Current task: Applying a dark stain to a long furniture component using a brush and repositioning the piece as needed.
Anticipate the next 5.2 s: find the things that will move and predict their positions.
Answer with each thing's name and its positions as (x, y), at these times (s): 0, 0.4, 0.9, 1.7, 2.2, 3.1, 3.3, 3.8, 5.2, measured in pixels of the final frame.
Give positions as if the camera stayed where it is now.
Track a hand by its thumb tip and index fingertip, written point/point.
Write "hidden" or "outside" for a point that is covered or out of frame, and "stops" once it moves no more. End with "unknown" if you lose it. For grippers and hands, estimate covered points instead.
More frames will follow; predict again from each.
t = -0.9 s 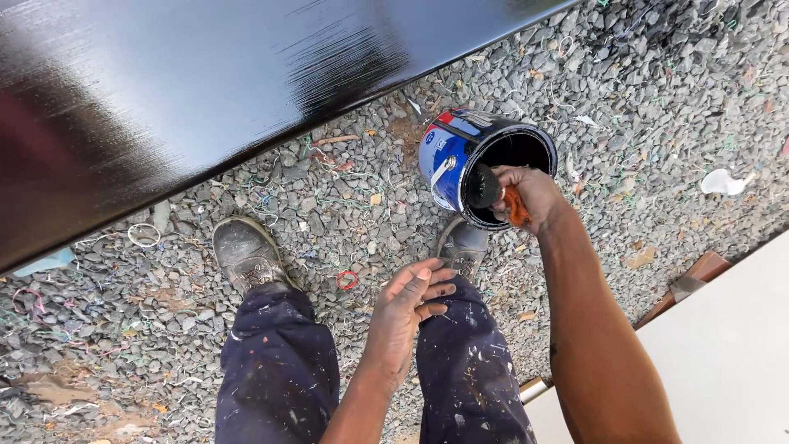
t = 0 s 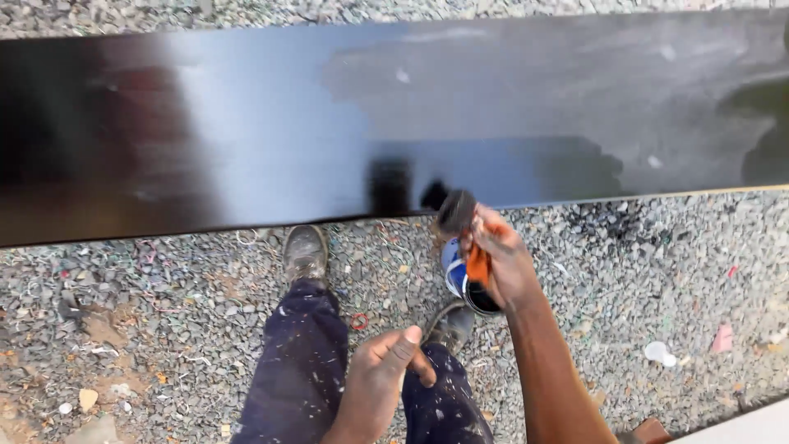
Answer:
orange-handled paintbrush: (467, 237) (453, 114) (324, 165) (356, 157) (595, 147) (548, 128) (574, 125) (340, 133) (414, 96)
left hand: (416, 330)/(429, 370) (322, 264)/(337, 303) (289, 193)/(315, 242) (355, 165)/(383, 217) (365, 157)/(386, 198) (365, 141)/(390, 184) (353, 146)/(376, 192) (339, 119)/(367, 165) (300, 131)/(331, 168)
right hand: (474, 224)/(463, 209) (439, 118)/(443, 122) (335, 162)/(342, 168) (356, 153)/(358, 164) (582, 154)/(588, 153) (541, 127)/(536, 134) (576, 128)/(578, 123) (346, 133)/(344, 141) (413, 100)/(414, 98)

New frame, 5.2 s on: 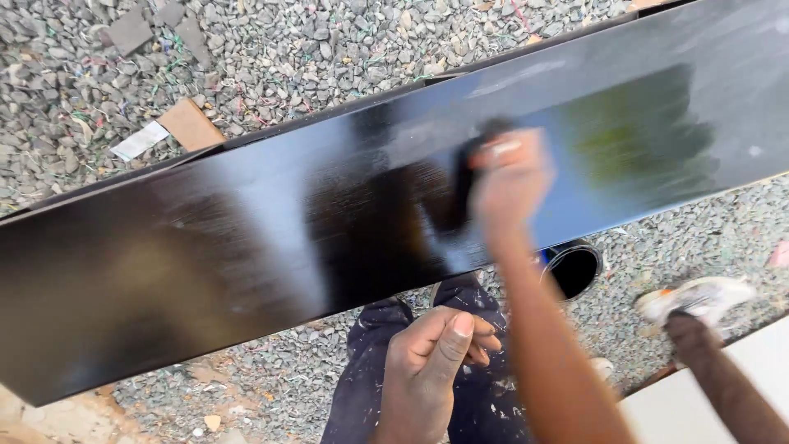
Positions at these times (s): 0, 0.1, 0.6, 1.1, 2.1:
orange-handled paintbrush: (496, 146) (356, 194) (539, 313) (563, 259) (563, 281)
left hand: (464, 318)/(492, 332) (455, 332)/(485, 345) (507, 373)/(519, 386) (539, 343)/(540, 343) (529, 335)/(532, 334)
right hand: (493, 149)/(496, 149) (363, 195)/(366, 198) (539, 306)/(553, 301) (564, 263)/(562, 271) (564, 275)/(563, 274)

